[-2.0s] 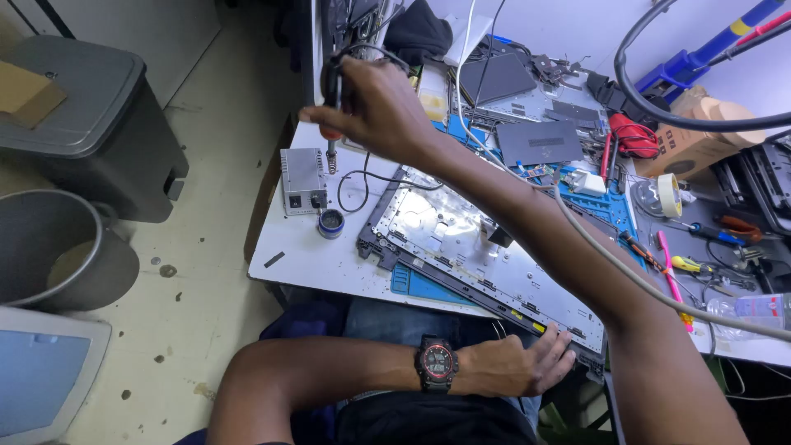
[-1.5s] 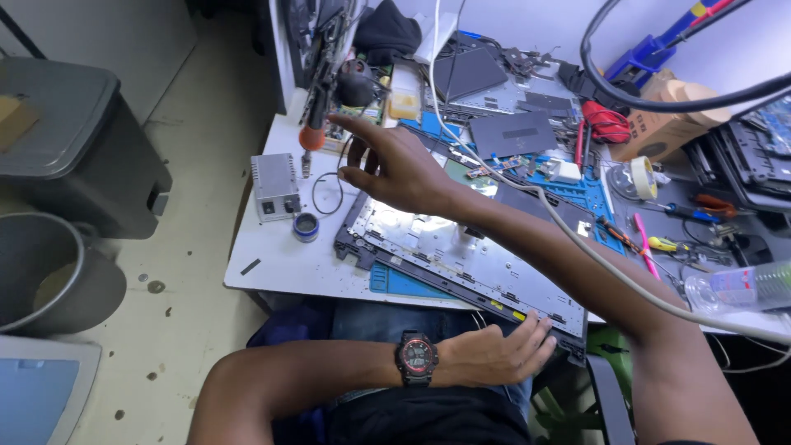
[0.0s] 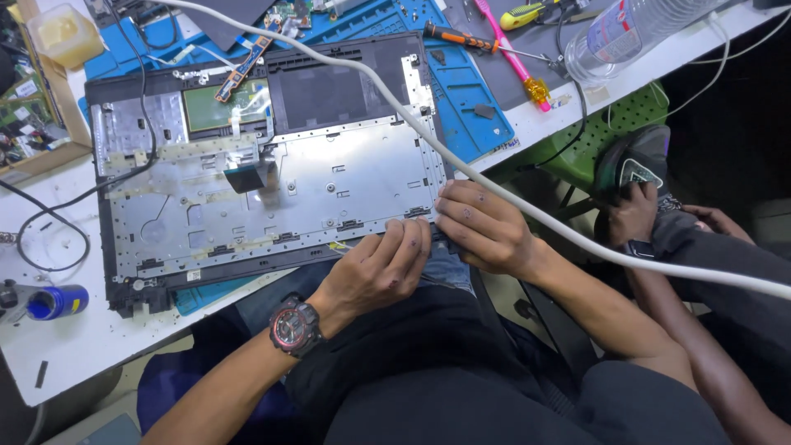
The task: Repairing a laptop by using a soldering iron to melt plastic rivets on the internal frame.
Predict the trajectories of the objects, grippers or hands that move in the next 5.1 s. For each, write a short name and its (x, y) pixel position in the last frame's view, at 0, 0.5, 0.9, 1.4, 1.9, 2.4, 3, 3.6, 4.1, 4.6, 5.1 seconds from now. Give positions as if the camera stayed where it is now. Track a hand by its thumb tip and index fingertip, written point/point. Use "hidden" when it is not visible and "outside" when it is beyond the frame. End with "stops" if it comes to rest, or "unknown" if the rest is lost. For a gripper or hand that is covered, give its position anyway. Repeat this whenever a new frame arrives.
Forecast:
laptop top case with metal keyboard plate: (266, 173) (254, 174) (261, 173) (257, 176) (273, 184) (263, 197) (264, 184) (262, 205) (265, 196) (263, 199) (247, 173)
thin metal tweezers: (341, 248) (344, 248) (329, 249) (340, 242) (344, 231) (344, 238) (343, 248) hidden hidden hidden (329, 240)
left hand: (420, 243)/(419, 227) (416, 235)/(420, 218) (403, 240)/(407, 223) (413, 231)/(418, 220) (407, 229)/(415, 217) (412, 237)/(424, 225) (402, 235)/(414, 218) (411, 244)/(420, 220) (404, 230)/(421, 218) (416, 236)/(419, 220) (402, 230)/(406, 216)
right hand: (450, 242)/(432, 223) (452, 250)/(431, 214) (450, 231)/(435, 212) (439, 230)/(425, 213) (438, 222)/(429, 213) (442, 235)/(426, 222) (447, 225)/(426, 211) (457, 232)/(438, 221) (455, 232)/(441, 228) (483, 224)/(450, 206) (446, 222)/(427, 207)

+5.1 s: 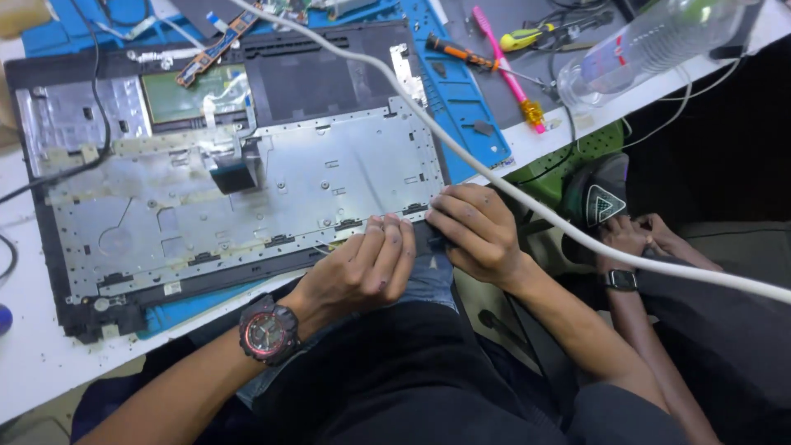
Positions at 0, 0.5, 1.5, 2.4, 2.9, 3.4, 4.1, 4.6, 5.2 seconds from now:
laptop top case with metal keyboard plate: (232, 177) (239, 176) (238, 171) (232, 178) (232, 175) (235, 175) (251, 174) (260, 169) (264, 161)
thin metal tweezers: (324, 250) (352, 270) (319, 234) (331, 233) (331, 235) (331, 236) hidden hidden hidden
left hand: (402, 239)/(405, 224) (390, 248)/(385, 231) (394, 229)/(411, 216) (400, 234)/(416, 221) (404, 239)/(415, 222) (406, 241)/(417, 214) (424, 240)/(428, 221) (426, 241)/(425, 220) (418, 221)/(417, 215)
right hand: (444, 230)/(424, 215) (452, 229)/(424, 215) (462, 215)/(433, 208) (504, 211)/(480, 202) (431, 196)/(422, 216) (433, 204)/(427, 220) (437, 208)/(433, 226) (436, 207)/(437, 235) (447, 199)/(438, 226)

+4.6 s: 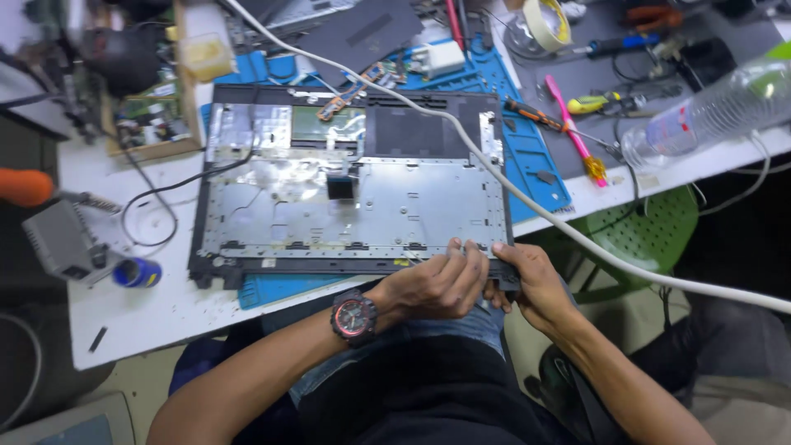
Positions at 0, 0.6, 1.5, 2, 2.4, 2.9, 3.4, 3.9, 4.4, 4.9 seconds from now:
soldering iron with orange and black handle: (22, 188) (22, 188) (22, 188) (22, 188) (22, 188) (22, 188) (22, 188) (22, 188) (22, 188) (7, 167)
laptop top case with metal keyboard plate: (352, 188) (355, 183) (342, 189) (341, 194) (343, 191) (348, 190) (344, 191) (349, 184) (355, 171) (348, 171)
left hand: (481, 269)/(482, 251) (475, 251)/(475, 246) (476, 266)/(483, 244) (481, 264)/(483, 243) (480, 265)/(487, 246) (480, 269)/(487, 248) (481, 261)/(488, 244) (468, 266)/(472, 252) (474, 258)/(477, 254) (481, 295)/(491, 303)
right hand: (493, 245)/(490, 272) (504, 240)/(493, 264) (489, 235)/(480, 270) (490, 234)/(481, 273) (497, 233)/(482, 278) (493, 234)/(479, 276) (490, 241)/(479, 276) (510, 249)/(521, 290) (185, 372)/(187, 341) outside

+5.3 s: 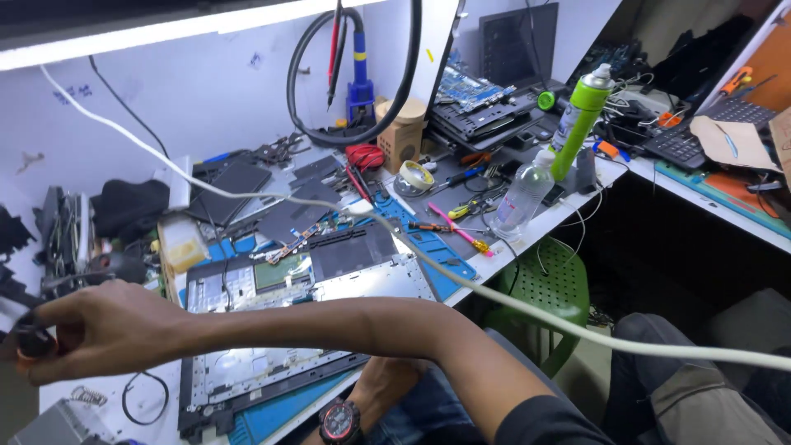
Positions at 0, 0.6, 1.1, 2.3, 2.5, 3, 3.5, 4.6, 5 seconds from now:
soldering iron with orange and black handle: (33, 346) (431, 312) (641, 221) (488, 257) (489, 256) (490, 262) stops
laptop top case with metal keyboard plate: (303, 297) (311, 305) (318, 315) (302, 310) (306, 310) (305, 314) stops
thin metal tweezers: hidden hidden hidden (378, 345) (408, 350) stops
left hand: (436, 391)/(444, 388) (425, 343)/(431, 330) (428, 333)/(429, 321) (427, 327)/(431, 319) (422, 326)/(431, 310) stops
right hand: (28, 371)/(12, 352) (448, 318)/(422, 309) (663, 211)/(635, 213) (491, 254)/(478, 249) (495, 253)/(482, 251) (491, 253)/(480, 259) (487, 250)/(480, 258) stops

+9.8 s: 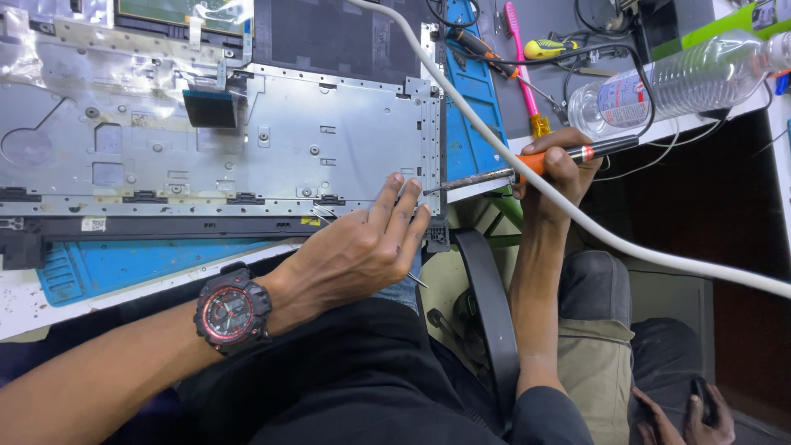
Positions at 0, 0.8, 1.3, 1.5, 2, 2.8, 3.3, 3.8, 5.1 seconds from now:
soldering iron with orange and black handle: (534, 164) (553, 157) (558, 153) (558, 147) (553, 144) (528, 155) (530, 155) stops
laptop top case with metal keyboard plate: (220, 122) (215, 118) (228, 113) (240, 106) (232, 107) (223, 110) (222, 115) stops
thin metal tweezers: (368, 247) (375, 241) (333, 218) (334, 219) (377, 241) (374, 240) stops
left hand: (403, 227)/(426, 208) (383, 226)/(428, 189) (398, 232)/(438, 212) (410, 233)/(438, 213) (379, 202)/(433, 198) (396, 209)/(433, 196) stops
right hand: (550, 147)/(528, 149) (574, 140)/(552, 143) (581, 136)/(560, 139) (578, 130)/(557, 131) (572, 127)/(557, 129) (546, 141)/(530, 140) (550, 140)/(543, 138) (553, 140)/(537, 137) (552, 141)/(536, 136)

